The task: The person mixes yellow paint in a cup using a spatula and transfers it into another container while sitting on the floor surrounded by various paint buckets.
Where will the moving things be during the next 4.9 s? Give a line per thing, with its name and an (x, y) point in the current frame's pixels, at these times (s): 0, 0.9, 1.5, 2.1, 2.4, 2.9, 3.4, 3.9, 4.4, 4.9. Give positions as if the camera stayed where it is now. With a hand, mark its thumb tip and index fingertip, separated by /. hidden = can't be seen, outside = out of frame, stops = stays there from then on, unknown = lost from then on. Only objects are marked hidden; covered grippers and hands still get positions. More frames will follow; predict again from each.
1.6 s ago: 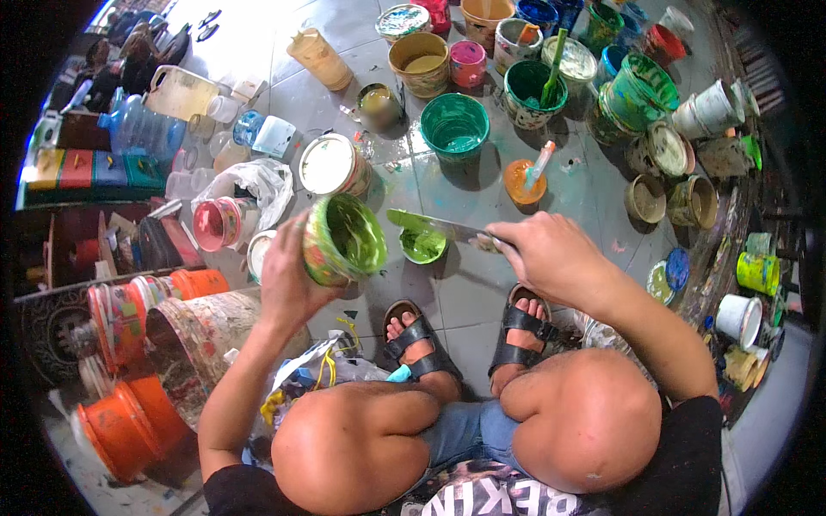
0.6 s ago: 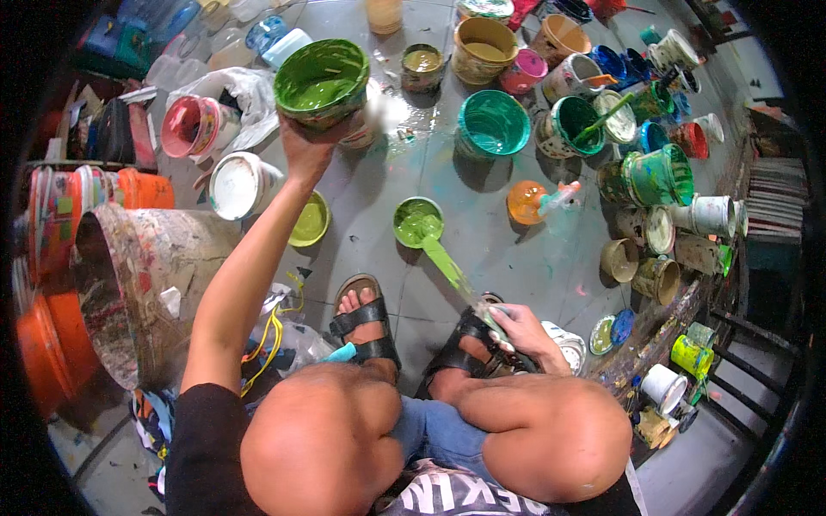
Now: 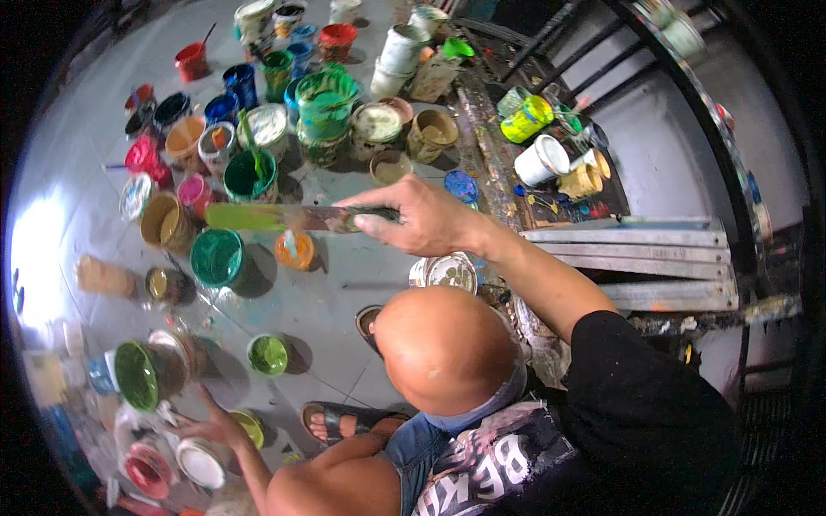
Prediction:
long metal spatula: (329, 218) (284, 138) outside (545, 186) (541, 240) (542, 265) (494, 196) (423, 147) (314, 173) (236, 356)
neon yellow paint jar: (527, 120) (527, 120) (527, 120) (527, 120) (527, 120) (521, 120) (355, 64) (101, 422) (177, 450) (201, 440)
left hand: (199, 382)/(163, 415) (212, 420)/(178, 443) (140, 324)/(122, 311) (454, 97)/(455, 89) (525, 130)/(514, 103) (517, 140)/(502, 105) (365, 102)/(322, 44) (126, 485)/(110, 429) (188, 507)/(180, 473) (179, 470)/(176, 435)
right hand: (368, 228)/(348, 209) (356, 191)/(344, 135) outside/(316, 23) (534, 215)/(540, 201) (533, 269)/(536, 263) (526, 284)/(534, 279) (501, 229)/(492, 226) (449, 193)/(434, 189) (373, 198)/(356, 181) (287, 302)/(238, 320)

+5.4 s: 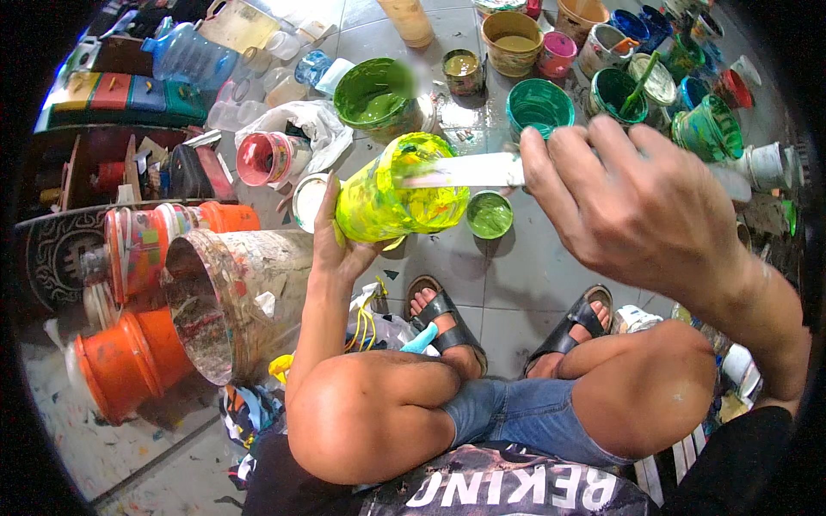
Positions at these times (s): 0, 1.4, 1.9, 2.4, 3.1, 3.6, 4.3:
long metal spatula: (503, 170) (508, 155) (468, 198) (470, 293) (509, 232) (522, 239) (524, 247)
neon yellow paint jar: (403, 188) (377, 174) (385, 177) (380, 189) (351, 169) (328, 181) (315, 187)
left hand: (329, 180)/(376, 168) (278, 166)/(310, 130) (291, 151)/(331, 114) (301, 152)/(335, 116) (274, 173)/(299, 140) (251, 212)/(268, 180) (230, 220)/(254, 182)
right hand: (573, 181)/(546, 138) (575, 181)/(574, 167) (514, 228)/(520, 229) (429, 270)/(450, 311) (534, 234)/(532, 261) (544, 257)/(546, 250) (543, 267)/(551, 257)

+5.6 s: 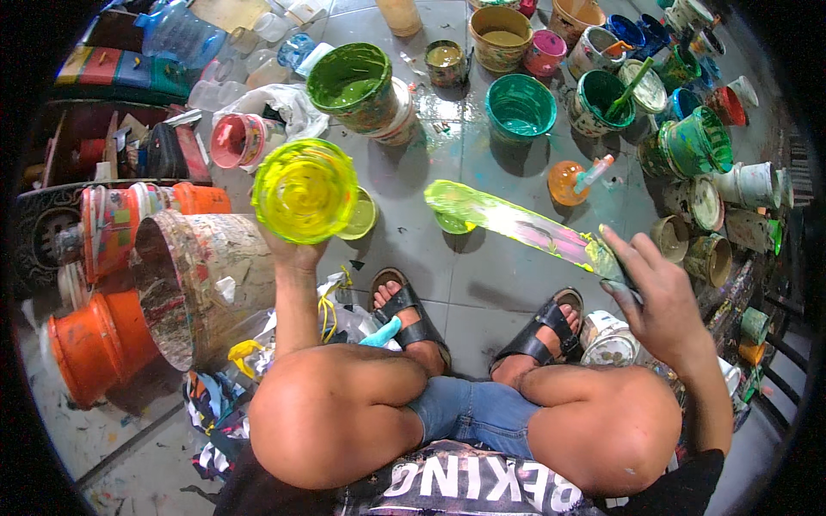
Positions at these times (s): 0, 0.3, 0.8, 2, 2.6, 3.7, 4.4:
long metal spatula: (561, 243) (472, 204) (408, 233) hidden (573, 241) (445, 276) (473, 244)
neon yellow paint jar: (305, 191) (342, 212) (357, 223) (375, 229) (361, 202) (354, 222) (333, 190)
left hand: (258, 189)/(295, 161) (273, 191)/(322, 166) (303, 182)/(346, 172) (317, 186)/(353, 175) (300, 176)/(339, 159) (288, 188)/(322, 150) (258, 180)/(290, 151)
right hand: (611, 285)/(606, 231) (531, 237)/(511, 189) (442, 251)/(452, 234) (471, 239)/(467, 232) (463, 214)/(468, 205) (428, 256)/(451, 287) (491, 246)/(499, 280)

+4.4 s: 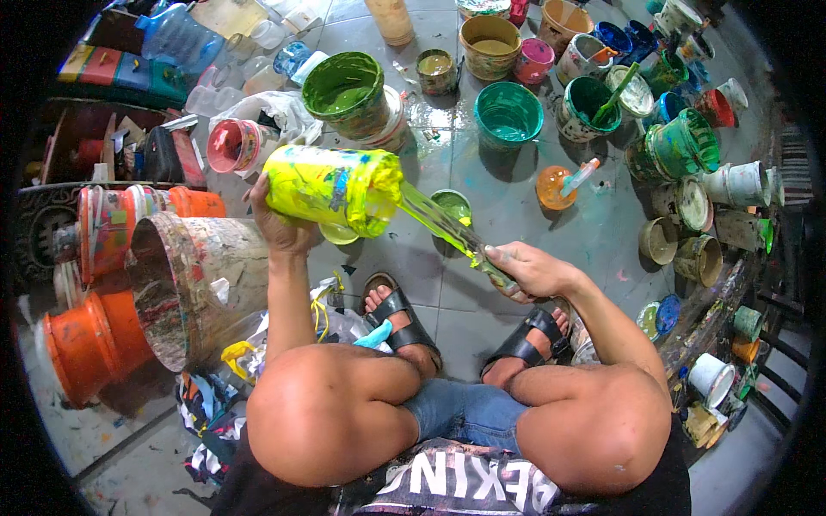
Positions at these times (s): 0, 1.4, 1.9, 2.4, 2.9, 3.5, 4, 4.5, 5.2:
long metal spatula: (469, 245) (530, 258) (522, 238) (456, 181) (435, 226) (416, 247) (425, 245) (421, 240) (515, 237)
neon yellow paint jar: (333, 188) (411, 207) (379, 194) (376, 206) (370, 211) (348, 210) (353, 211) (359, 211) (360, 201)
left hand: (260, 176)/(292, 150) (378, 191)/(363, 170) (312, 181)/(350, 166) (316, 179)/(358, 167) (311, 186)/(346, 170) (304, 183)/(340, 169) (309, 183)/(345, 171) (317, 182)/(351, 172) (305, 186)/(323, 174)
right hand: (486, 247)/(494, 281) (563, 291)/(546, 263) (582, 274)/(551, 234) (487, 205)/(480, 170) (462, 237)/(471, 231) (430, 259)/(449, 268) (442, 256)/(455, 261) (439, 250)/(445, 254) (549, 267)/(539, 244)

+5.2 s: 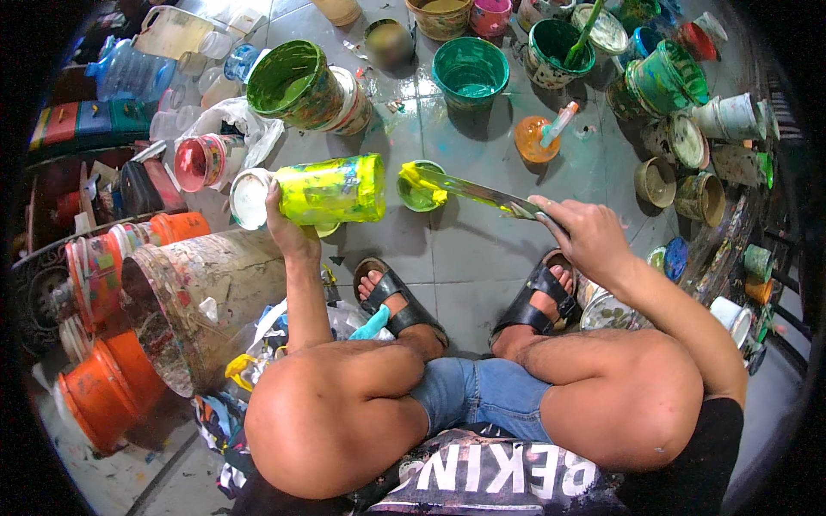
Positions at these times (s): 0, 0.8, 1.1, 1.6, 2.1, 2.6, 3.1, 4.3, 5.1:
long metal spatula: (497, 200) (510, 216) (522, 213) (500, 195) (543, 161) (481, 203) (428, 239) (394, 191) (394, 220)
neon yellow paint jar: (330, 190) (372, 189) (376, 190) (328, 181) (337, 181) (341, 210) (319, 218) (343, 198) (347, 202)
left hand: (271, 187)/(288, 170) (330, 173)/(311, 157) (333, 175)/(315, 157) (277, 179)/(310, 156) (282, 172)/(325, 147) (278, 190)/(317, 163) (260, 201)/(307, 163) (284, 190)/(322, 164) (301, 185)/(335, 168)
right hand: (539, 227)/(525, 203) (554, 256)/(533, 221) (573, 257)/(551, 218) (592, 229)/(551, 186) (420, 171)/(422, 150) (439, 217)/(441, 205) (397, 226)/(415, 254) (438, 220)/(437, 213) (440, 237)/(441, 231)

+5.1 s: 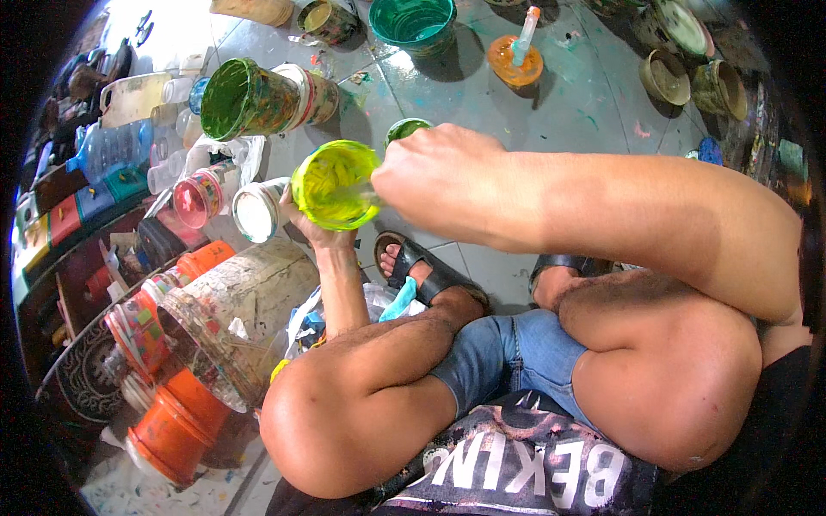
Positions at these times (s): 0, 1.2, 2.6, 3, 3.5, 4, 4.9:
long metal spatula: (364, 195) (519, 146) (578, 156) (512, 141) (397, 187) (427, 245) (491, 156)
neon yellow paint jar: (338, 186) (332, 171) (303, 171) (289, 177) (303, 192) (302, 166) (271, 175)
left hand: (287, 186)/(315, 158) (267, 192)/(277, 163) (244, 201)/(265, 154) (224, 213)/(242, 159) (221, 213)/(230, 152) (202, 195)/(234, 111) (218, 218)/(224, 180)
right hand: (417, 198)/(420, 191) (573, 165)/(541, 135) (429, 148)/(378, 109) (377, 142)/(374, 120) (411, 197)/(443, 197) (404, 230)/(443, 263) (535, 163)/(549, 174)

